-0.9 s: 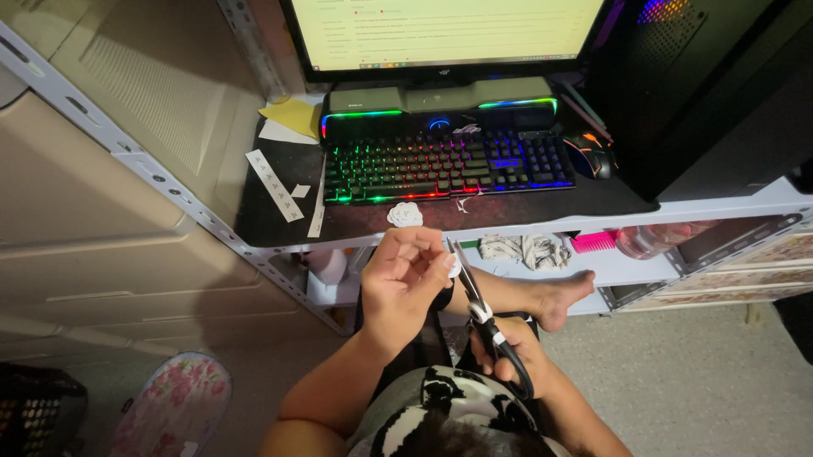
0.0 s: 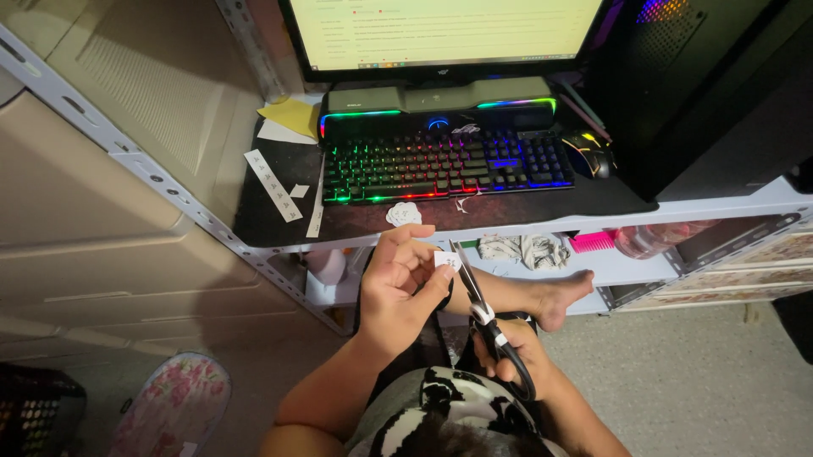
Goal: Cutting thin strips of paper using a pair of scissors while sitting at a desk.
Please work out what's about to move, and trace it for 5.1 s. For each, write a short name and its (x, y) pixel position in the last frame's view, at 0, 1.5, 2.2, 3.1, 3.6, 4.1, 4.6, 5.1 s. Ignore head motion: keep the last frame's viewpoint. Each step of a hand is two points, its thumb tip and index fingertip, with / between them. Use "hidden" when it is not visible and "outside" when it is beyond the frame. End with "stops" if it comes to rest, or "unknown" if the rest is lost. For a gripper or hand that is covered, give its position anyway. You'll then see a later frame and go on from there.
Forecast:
right hand: (508, 368)/(489, 366) (508, 373)/(494, 370) (509, 372)/(496, 371) stops

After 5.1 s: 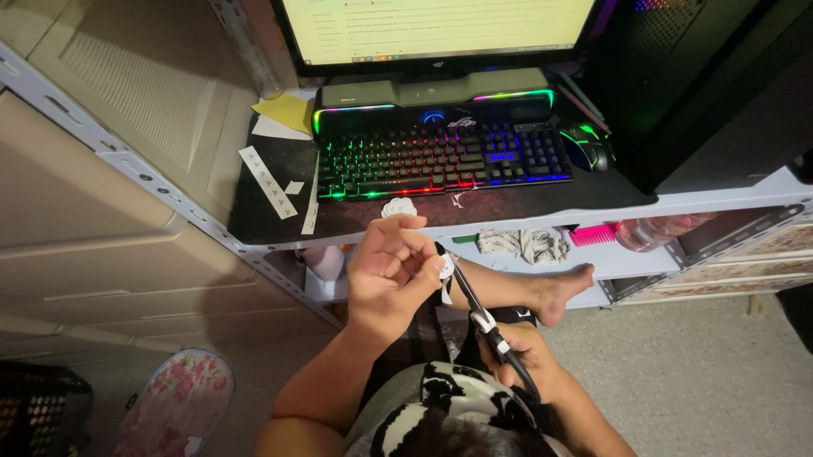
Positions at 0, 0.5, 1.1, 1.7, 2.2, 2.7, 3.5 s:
right hand: (509, 377)/(498, 368) (509, 375)/(498, 368) (505, 377)/(501, 370) (508, 376)/(502, 369) (507, 376)/(503, 367) (506, 377)/(503, 368) (504, 367)/(515, 373)

